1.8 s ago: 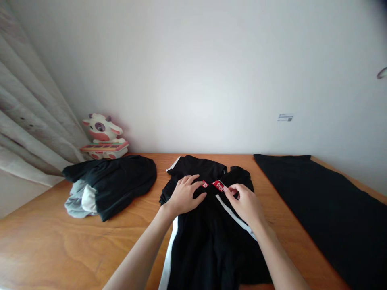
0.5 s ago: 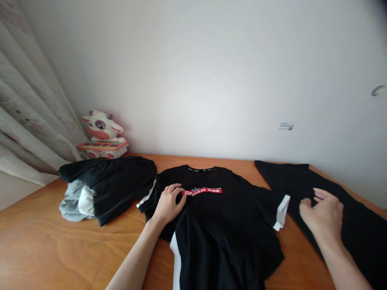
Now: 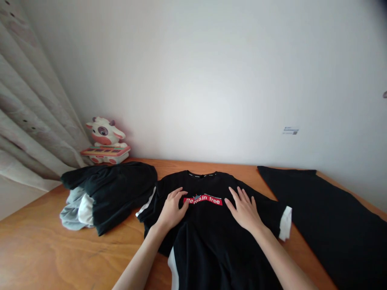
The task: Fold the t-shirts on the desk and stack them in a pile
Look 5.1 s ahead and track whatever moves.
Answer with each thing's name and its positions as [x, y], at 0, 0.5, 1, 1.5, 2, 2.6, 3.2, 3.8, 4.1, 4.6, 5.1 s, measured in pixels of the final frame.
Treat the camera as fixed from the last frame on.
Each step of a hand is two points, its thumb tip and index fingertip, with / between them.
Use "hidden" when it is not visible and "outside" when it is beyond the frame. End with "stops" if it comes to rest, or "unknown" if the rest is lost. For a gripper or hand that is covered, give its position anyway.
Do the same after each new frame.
black t-shirt with red logo and white trim: [213, 229] [214, 215] [215, 211] [218, 214] [219, 216] [218, 210] [219, 212] [221, 213] [221, 221] [219, 229] [217, 232]
left hand: [187, 202]/[187, 195] [182, 183]/[184, 181] [189, 180]/[188, 180] [178, 229]/[185, 223] [178, 221]/[182, 216] [180, 227]/[178, 212] [164, 212]/[161, 212] [194, 235]/[190, 243] [156, 231]/[150, 237] [129, 258]/[136, 249] [151, 274]/[171, 252]
right hand: [228, 201]/[231, 189] [231, 192]/[236, 183] [232, 186]/[236, 181] [243, 261]/[237, 251] outside/[225, 269] [273, 267]/[265, 255] [275, 263]/[267, 254] [251, 271]/[248, 258] [285, 273]/[270, 253] [306, 274]/[299, 256] outside/[276, 267]

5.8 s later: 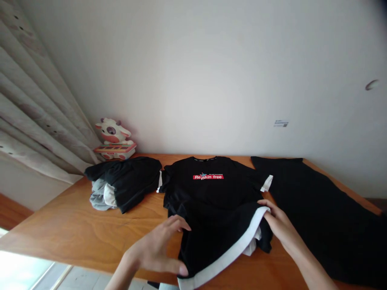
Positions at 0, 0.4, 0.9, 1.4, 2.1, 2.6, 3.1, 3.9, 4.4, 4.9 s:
black t-shirt with red logo and white trim: [214, 209] [212, 205] [213, 195] [213, 199] [212, 201] [211, 197] [211, 187] [213, 204] [214, 207] [213, 211]
left hand: [187, 264]/[190, 232] [189, 233]/[193, 235] [156, 210]/[169, 197] [152, 217]/[160, 209] [148, 213]/[149, 208] [141, 212]/[135, 218] [129, 185]/[132, 178] [148, 183]/[150, 196] [169, 213]/[165, 211] [154, 200]/[149, 206]
right hand: [262, 207]/[257, 207] [252, 210]/[248, 211] [265, 200]/[263, 200] [271, 213]/[272, 213] [285, 229]/[288, 229] [293, 202]/[290, 203] [301, 200]/[294, 191] [289, 206]/[286, 211] unknown

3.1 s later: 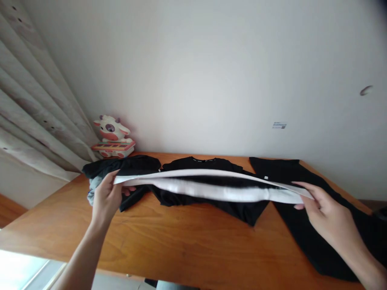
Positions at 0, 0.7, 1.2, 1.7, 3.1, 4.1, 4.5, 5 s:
black t-shirt with red logo and white trim: [210, 187] [212, 203] [213, 207] [211, 211] [208, 210] [209, 202] stops
left hand: [129, 183]/[132, 177] [147, 182]/[149, 195] [168, 212]/[164, 210] [153, 199]/[148, 205] [152, 166]/[147, 162] [192, 178]/[183, 169] [191, 175]/[183, 168] [192, 175]/[183, 167]
right hand: [297, 199]/[291, 191] [286, 206]/[283, 211] unknown

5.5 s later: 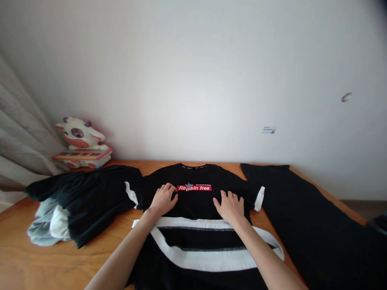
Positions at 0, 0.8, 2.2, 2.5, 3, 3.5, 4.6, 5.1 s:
black t-shirt with red logo and white trim: [200, 221] [198, 221] [197, 221] [198, 224] [199, 213] [197, 206] [203, 226] [198, 230]
left hand: [176, 194]/[176, 192] [179, 215]/[175, 197] [168, 231]/[161, 229] [175, 241]/[179, 230] [175, 227]/[171, 211] [154, 209]/[151, 212] [185, 210]/[178, 210] [123, 228]/[110, 232]

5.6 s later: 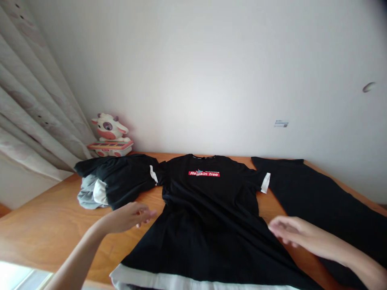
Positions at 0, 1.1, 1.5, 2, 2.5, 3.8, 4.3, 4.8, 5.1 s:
black t-shirt with red logo and white trim: [210, 216] [208, 211] [210, 212] [210, 212] [210, 214] [210, 219] [210, 209] [214, 205] [215, 206]
left hand: [154, 217]/[146, 226] [154, 194]/[155, 192] [155, 221]/[154, 219] [157, 258]/[160, 236] [139, 238]/[148, 229] [165, 190]/[160, 196] [170, 173]/[165, 167] [169, 166]/[166, 161] [187, 172]/[188, 166]
right hand: [274, 230]/[276, 235] [271, 204]/[270, 213] [270, 222]/[267, 223] [278, 248]/[278, 244] [284, 246]/[286, 239] [265, 197]/[265, 204] [256, 178]/[259, 183] [267, 170]/[266, 168] [239, 171]/[240, 167]

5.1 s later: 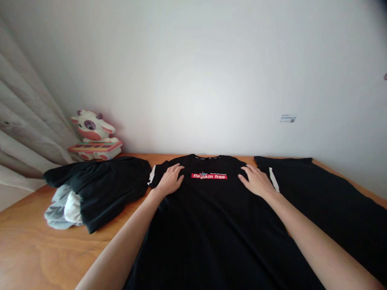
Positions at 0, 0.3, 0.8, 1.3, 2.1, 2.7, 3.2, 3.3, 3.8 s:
black t-shirt with red logo and white trim: [215, 217] [213, 216] [213, 211] [214, 213] [214, 225] [216, 224] [213, 208] [213, 203] [212, 203]
left hand: [182, 177]/[183, 170] [190, 184]/[182, 173] [187, 174]/[182, 167] [171, 193]/[173, 193] [152, 238]/[140, 249] outside [118, 216]/[125, 206] [126, 218]/[129, 203] [138, 238]/[143, 235]
right hand: [242, 175]/[243, 169] [232, 174]/[243, 178] [229, 169]/[237, 166] [253, 189]/[253, 185] [269, 245]/[265, 226] unknown

